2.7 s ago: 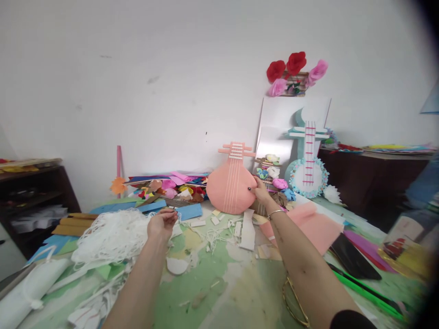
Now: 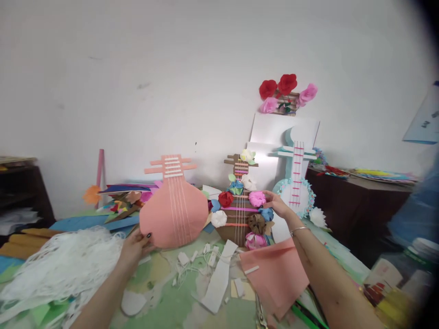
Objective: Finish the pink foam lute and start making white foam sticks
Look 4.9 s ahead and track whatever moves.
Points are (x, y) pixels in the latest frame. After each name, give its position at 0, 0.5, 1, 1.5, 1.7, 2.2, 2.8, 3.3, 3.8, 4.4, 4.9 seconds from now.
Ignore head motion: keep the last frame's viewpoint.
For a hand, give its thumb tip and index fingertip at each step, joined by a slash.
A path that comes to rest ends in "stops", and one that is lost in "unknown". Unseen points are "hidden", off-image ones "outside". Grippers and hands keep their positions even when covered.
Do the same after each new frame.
pink foam lute: (174, 207) (179, 209) (180, 210) (180, 211) (180, 210) (172, 208) (168, 207) (169, 209) (169, 209) (192, 212) (225, 203)
brown lute with paper flowers: (239, 208) (244, 208) (248, 209) (245, 205) (245, 205) (247, 203) (260, 180) (263, 171) (259, 176) (263, 175) (263, 175)
left hand: (155, 235)/(152, 227) (154, 232)/(152, 224) (154, 232)/(153, 223) (154, 232)/(153, 223) (154, 232)/(153, 224) (150, 237)/(148, 224) (149, 237)/(148, 225) (152, 237)/(149, 226) (157, 236)/(151, 226) (171, 234)/(167, 223) (191, 237)/(189, 225)
right hand: (260, 205)/(259, 195) (269, 217)/(268, 199) (268, 222)/(269, 203) (265, 218)/(272, 199) (266, 218)/(273, 200) (266, 216)/(272, 199) (271, 194)/(283, 183) (271, 181)/(284, 176) (267, 184)/(279, 175) (220, 234)/(221, 214) (249, 213)/(250, 209)

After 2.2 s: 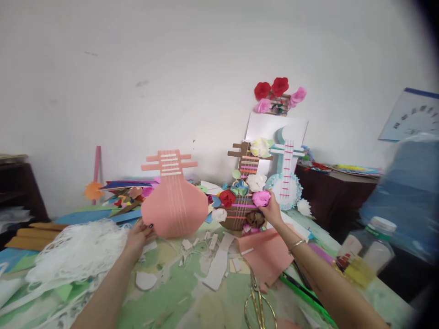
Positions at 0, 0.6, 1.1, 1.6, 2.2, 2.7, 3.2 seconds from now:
pink foam lute: (174, 201) (170, 200) (171, 202) (172, 202) (194, 204) (223, 195) (275, 185)
brown lute with paper flowers: (243, 194) (254, 174) (257, 166) (253, 171) (257, 169) stops
left hand: (156, 227)/(153, 216) (155, 227)/(153, 216) (158, 227)/(153, 217) (162, 226)/(155, 217) (176, 223)/(170, 215) (194, 225)/(191, 215) (196, 232)/(193, 226)
right hand: (259, 205)/(264, 191) (264, 187)/(274, 177) (263, 175)/(275, 171) (260, 179)/(270, 170) (219, 222)/(220, 205) (245, 203)/(245, 200) (291, 195)/(293, 193)

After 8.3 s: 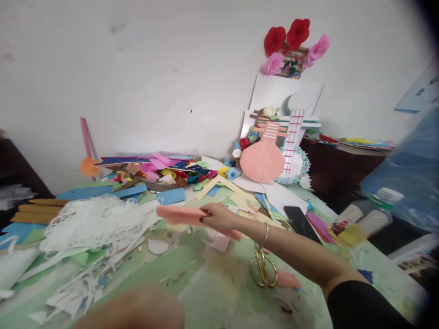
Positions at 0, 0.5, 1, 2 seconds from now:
pink foam sheet: (193, 218) (199, 156) (218, 160) (218, 172)
long white foam offcut: (221, 240) (221, 240) (221, 240) (132, 225)
right hand: (203, 220)/(202, 219) (205, 159)/(206, 154) (217, 157)/(216, 155) (142, 212)/(143, 208)

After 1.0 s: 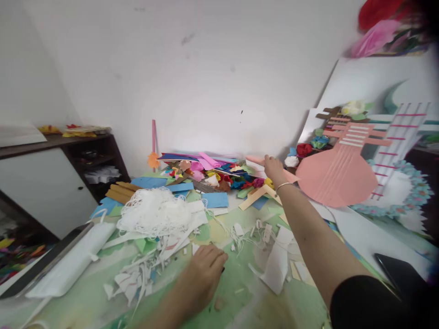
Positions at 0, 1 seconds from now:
pink foam sheet: (272, 168) (271, 184)
long white foam offcut: (277, 260) (180, 224)
right hand: (268, 164)/(266, 161) (189, 211)/(189, 207)

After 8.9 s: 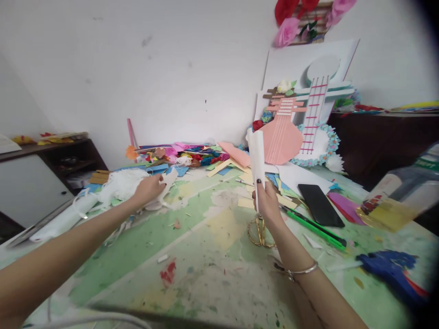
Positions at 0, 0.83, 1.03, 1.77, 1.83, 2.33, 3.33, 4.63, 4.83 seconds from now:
rolled white sheet: hidden (246, 208) (236, 204) (228, 207) (228, 207) (225, 202) (222, 207) (218, 210) (220, 214)
left hand: (166, 182)/(164, 180) (167, 223)/(176, 215) (163, 207)/(169, 202) (188, 205)/(198, 202) (188, 203)/(197, 200) (187, 201)/(193, 194) (195, 199)/(191, 181) (189, 218)/(193, 207) (180, 242)/(191, 222)

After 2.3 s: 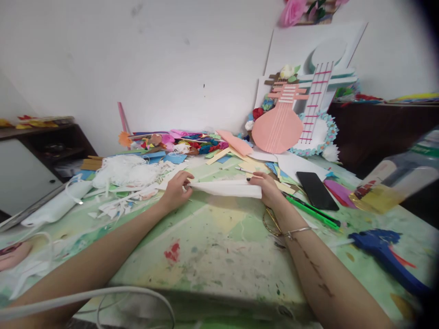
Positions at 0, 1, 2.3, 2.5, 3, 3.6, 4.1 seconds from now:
rolled white sheet: (226, 188) (223, 194) (220, 195) (222, 199) (219, 196) (220, 197) (215, 194)
left hand: (189, 187)/(194, 180) (196, 186)/(192, 168) (191, 202)/(195, 193) (183, 225)/(193, 207) (183, 197)/(182, 201) (208, 185)/(210, 177) (209, 172)/(212, 168)
right hand: (249, 180)/(252, 173) (247, 187)/(251, 173) (250, 199)/(240, 194) (261, 212)/(241, 195) (254, 195)/(256, 203) (252, 194)/(247, 191) (236, 215)/(226, 206)

